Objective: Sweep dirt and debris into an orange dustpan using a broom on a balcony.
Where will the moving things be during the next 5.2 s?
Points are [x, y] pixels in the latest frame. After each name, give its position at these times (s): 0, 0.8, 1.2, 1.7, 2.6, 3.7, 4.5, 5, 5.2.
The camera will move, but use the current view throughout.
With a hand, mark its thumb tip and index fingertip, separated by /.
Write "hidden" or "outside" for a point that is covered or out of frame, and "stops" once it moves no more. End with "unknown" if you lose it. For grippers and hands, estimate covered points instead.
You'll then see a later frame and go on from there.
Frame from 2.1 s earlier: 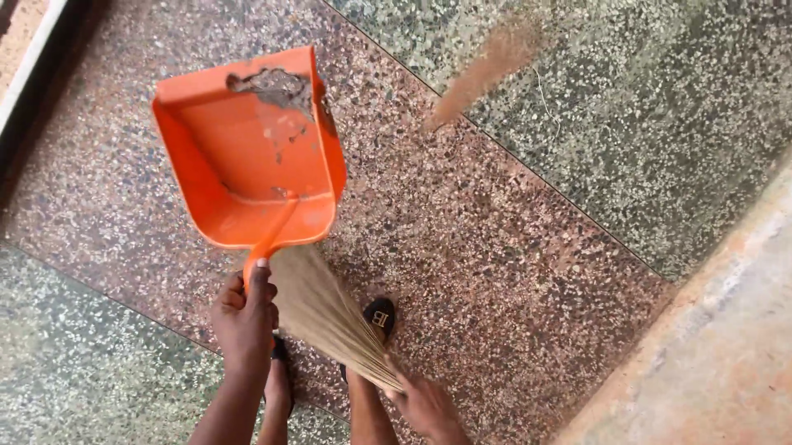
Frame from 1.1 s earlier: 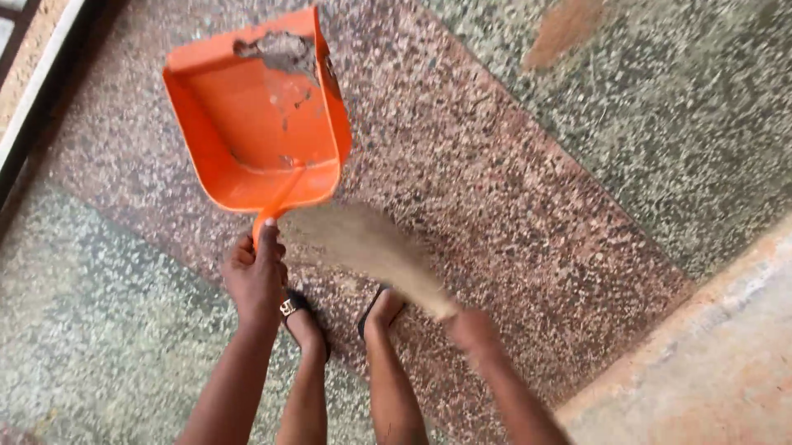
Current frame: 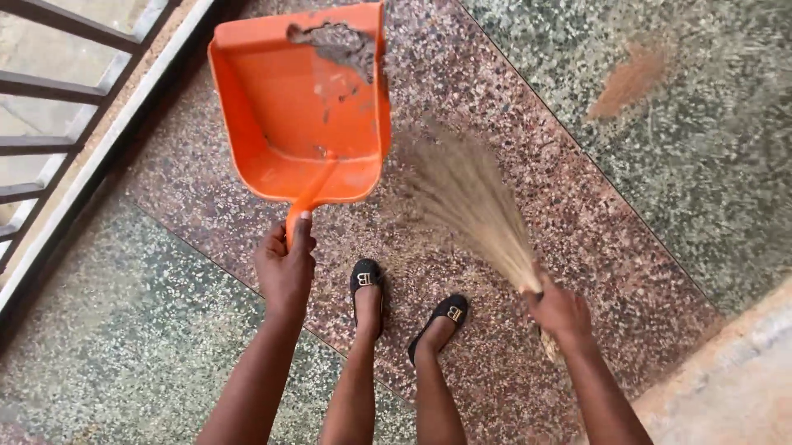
orange plastic dustpan: [304, 114] [229, 76] [243, 57] outside outside outside outside outside outside
straw hand broom: [489, 232] [460, 182] [302, 215] [468, 22] outside [377, 65] [645, 293] [688, 75] [751, 75]
left hand: [304, 217]/[310, 228] [233, 188]/[245, 208] [253, 170]/[264, 188] [274, 76]/[284, 105] outside outside outside outside outside
right hand: [525, 295]/[537, 271] [484, 254]/[497, 254] [335, 264]/[336, 231] [478, 108]/[494, 95] [482, 42]/[511, 43] [402, 128]/[410, 116] [596, 287]/[601, 310] [654, 43]/[629, 82] [677, 64]/[657, 100]

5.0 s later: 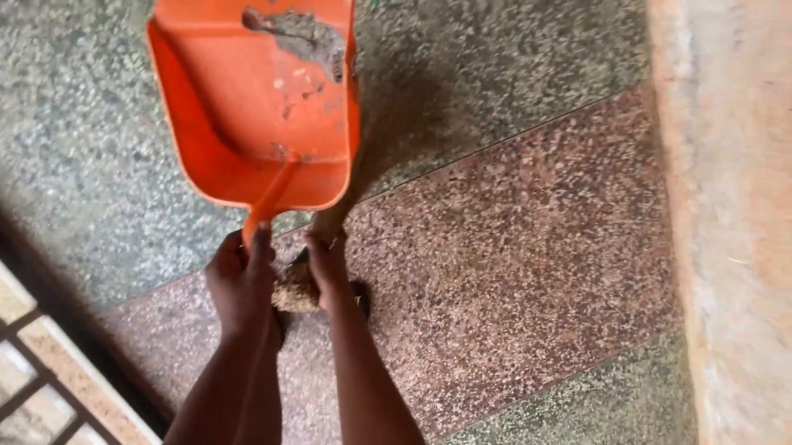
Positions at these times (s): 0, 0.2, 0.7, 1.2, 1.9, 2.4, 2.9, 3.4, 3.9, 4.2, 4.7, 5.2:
orange plastic dustpan: [260, 109] [229, 66] [120, 35] outside outside outside outside outside outside outside outside outside
straw hand broom: [356, 179] [378, 148] [305, 213] [304, 155] [155, 140] [415, 186] [548, 201] [474, 143] [622, 214] [575, 67] [642, 27] outside
pile of reddish-brown dirt: [347, 126] [347, 126] [347, 126] [371, 74] outside outside stops
left hand: [261, 227]/[268, 238] [229, 194]/[239, 214] [117, 169]/[132, 186] [65, 125]/[86, 148] [59, 91]/[86, 125] [294, 106]/[292, 138] [440, 68]/[432, 93] [514, 79]/[498, 103] [596, 13]/[580, 37] outside outside outside
right hand: [313, 234]/[341, 228] [333, 258]/[362, 238] [233, 258]/[266, 263] [234, 265]/[297, 258] [114, 185]/[170, 158] [357, 234]/[353, 234] [478, 251]/[517, 259] [458, 178]/[474, 165] [571, 206]/[565, 210] [541, 109]/[562, 98] [595, 118]/[626, 95] [645, 40]/[660, 10]

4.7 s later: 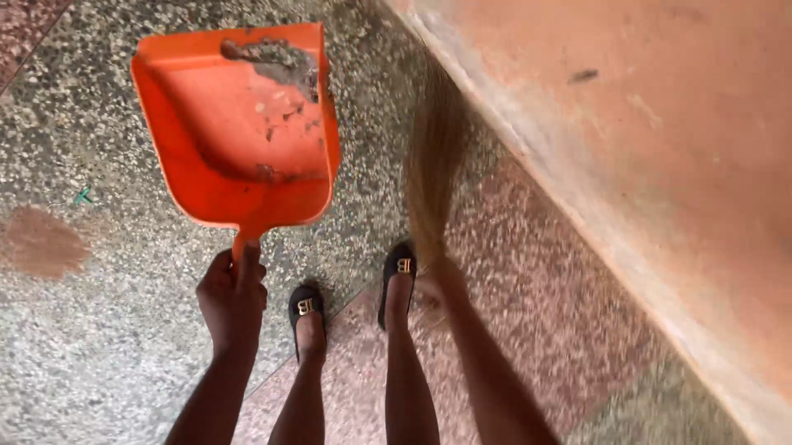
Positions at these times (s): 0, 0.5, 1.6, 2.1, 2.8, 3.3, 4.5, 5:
orange plastic dustpan: [240, 131] [252, 108] [111, 82] outside outside outside outside outside
straw hand broom: [433, 179] [415, 109] [321, 96] [178, 212] [176, 131] [197, 90] outside outside
left hand: [252, 245]/[260, 260] [283, 212]/[296, 224] [168, 190]/[194, 206] [17, 197]/[54, 211] outside/[8, 143] outside outside outside
right hand: [416, 286]/[443, 246] [411, 231]/[425, 185] [363, 199]/[381, 165] [214, 276]/[223, 229] [197, 168]/[202, 117] [193, 128]/[210, 100] outside outside

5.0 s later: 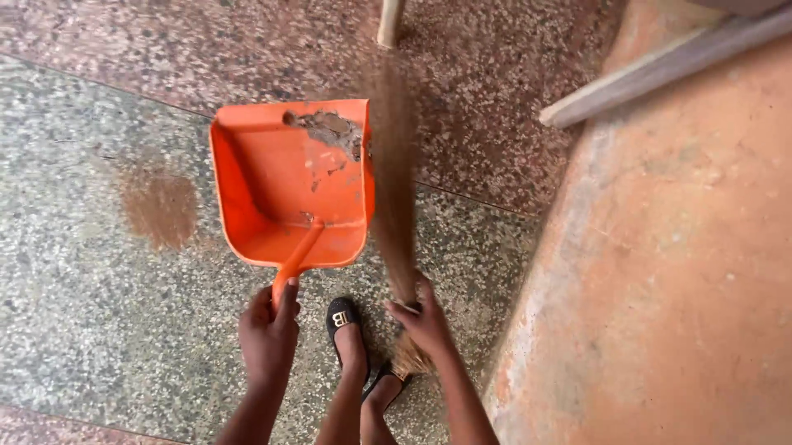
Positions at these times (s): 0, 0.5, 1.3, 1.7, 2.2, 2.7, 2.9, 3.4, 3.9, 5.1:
orange plastic dustpan: [293, 188] [223, 185] [7, 244] outside [44, 282] outside outside outside outside outside
straw hand broom: [396, 216] [363, 195] [235, 201] [129, 388] [196, 191] [181, 239] [253, 310] [220, 190] [188, 234] [63, 32]
left hand: [291, 284]/[298, 292] [231, 281]/[244, 291] [76, 342]/[105, 343] [53, 346]/[85, 343] [116, 322]/[139, 323] [35, 296]/[65, 299] [18, 288]/[49, 291] outside outside outside
right hand: [386, 305]/[414, 273] [344, 280]/[378, 253] [226, 273]/[263, 250] [264, 379]/[254, 346] [284, 204]/[279, 187] [246, 300]/[238, 262] [316, 324]/[321, 311] [280, 271]/[287, 250] [223, 256]/[240, 250] [97, 129]/[125, 117]

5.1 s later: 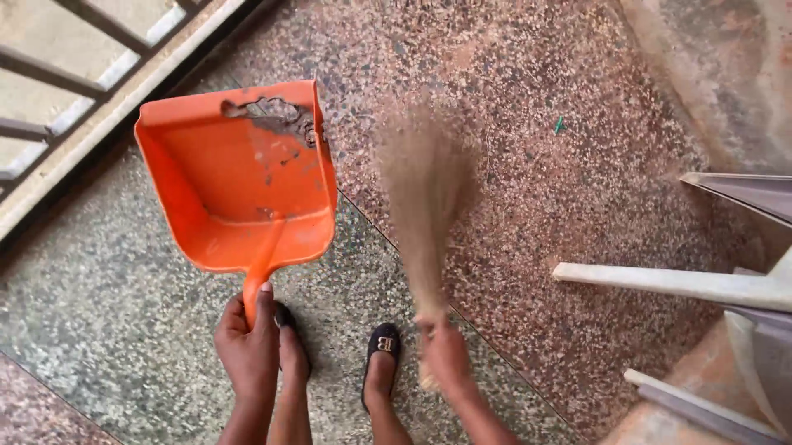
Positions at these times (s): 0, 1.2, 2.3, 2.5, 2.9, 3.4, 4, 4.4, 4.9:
orange plastic dustpan: [241, 183] [170, 66] outside outside outside outside outside outside outside
straw hand broom: [423, 235] [236, 198] [416, 68] [332, 80] [427, 32] [451, 7] outside outside outside
left hand: [262, 289]/[270, 301] [168, 173]/[177, 191] [282, 16]/[283, 38] outside outside outside outside outside outside
right hand: [421, 325]/[434, 315] [236, 211]/[255, 188] [385, 134]/[413, 136] [334, 94]/[355, 79] [401, 85]/[421, 98] [423, 33]/[436, 56] outside/[451, 1] outside outside

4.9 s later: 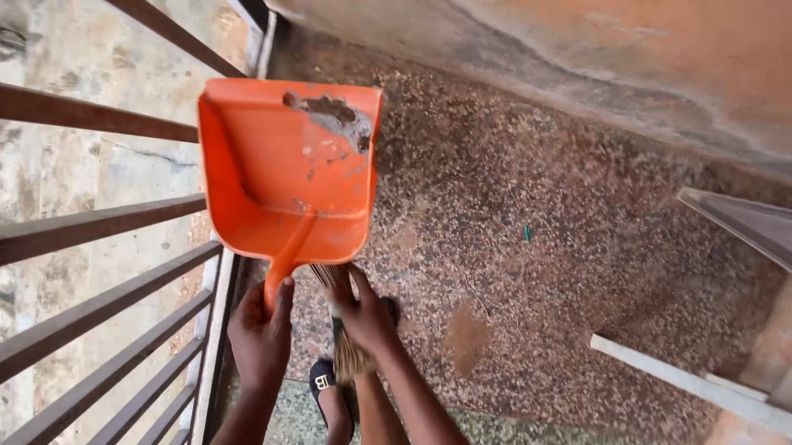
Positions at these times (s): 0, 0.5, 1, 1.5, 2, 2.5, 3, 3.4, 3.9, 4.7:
orange plastic dustpan: [288, 176] [310, 168] [303, 146] [300, 138] [324, 153] [306, 133] [313, 147] [324, 179] [303, 202] [323, 259]
straw hand broom: [333, 279] [412, 217] [411, 198] [397, 179] [472, 206] [455, 257] [455, 240] [406, 261] [412, 323] [407, 345]
left hand: [286, 284]/[288, 282] [304, 274]/[305, 278] [299, 254]/[302, 258] [301, 251]/[306, 262] [318, 259]/[321, 266] [307, 242]/[308, 252] [306, 254]/[304, 260] [303, 289]/[302, 298] [269, 306]/[268, 313] [284, 360]/[280, 363]
right hand: [331, 291]/[348, 267] [406, 285]/[406, 276] [408, 256]/[413, 253] [392, 230]/[394, 226] [440, 285]/[412, 276] [429, 305]/[408, 305] [424, 281]/[414, 278] [368, 316]/[384, 299] [375, 374]/[379, 367] [378, 406]/[383, 392]

